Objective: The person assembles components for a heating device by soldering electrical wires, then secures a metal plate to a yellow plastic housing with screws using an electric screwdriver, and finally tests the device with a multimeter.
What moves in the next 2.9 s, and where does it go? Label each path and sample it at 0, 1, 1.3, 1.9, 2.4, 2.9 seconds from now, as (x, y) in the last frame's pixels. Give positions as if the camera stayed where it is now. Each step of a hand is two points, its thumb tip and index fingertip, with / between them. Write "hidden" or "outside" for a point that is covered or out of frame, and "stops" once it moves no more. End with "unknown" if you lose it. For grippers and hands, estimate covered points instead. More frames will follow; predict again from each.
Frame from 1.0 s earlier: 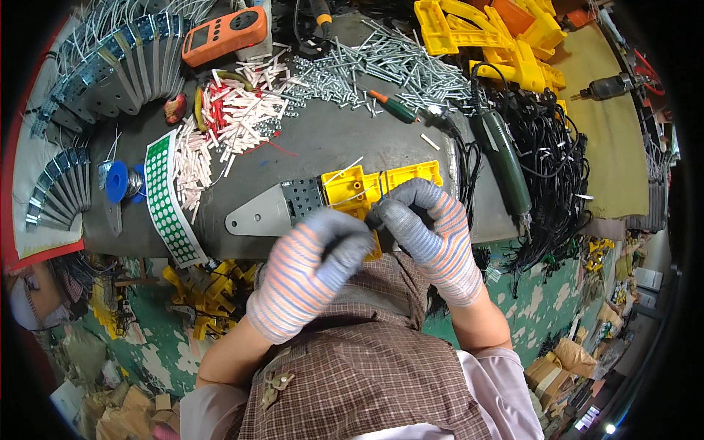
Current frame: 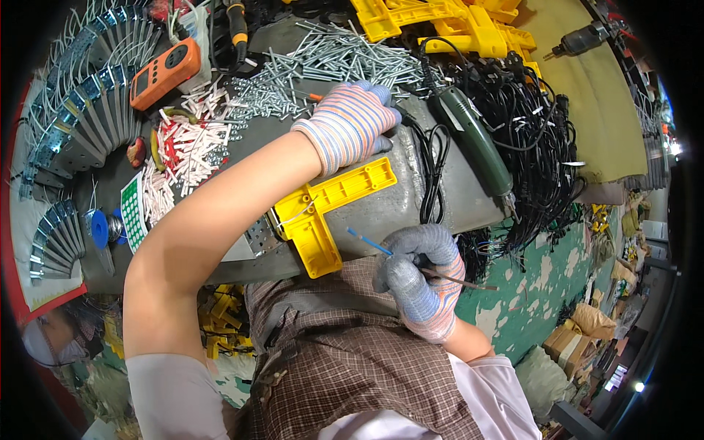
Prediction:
black power cord with blue and brown wires: (416, 265) (355, 224) (356, 231) (361, 223) (346, 221) (345, 222)
small white insulating sleeve: hidden (270, 224) (276, 225) (285, 235) (288, 232) (269, 236)
left hand: (385, 142)/(383, 127) (272, 241)/(247, 238) (277, 247)/(265, 235) (276, 252)/(272, 241) (281, 252)/(282, 243) (280, 251)/(271, 232)
right hand: (389, 269)/(391, 249) (337, 232)/(343, 227) (340, 242)/(345, 235) (345, 233)/(348, 228) (327, 226)/(333, 223) (325, 229)/(329, 226)

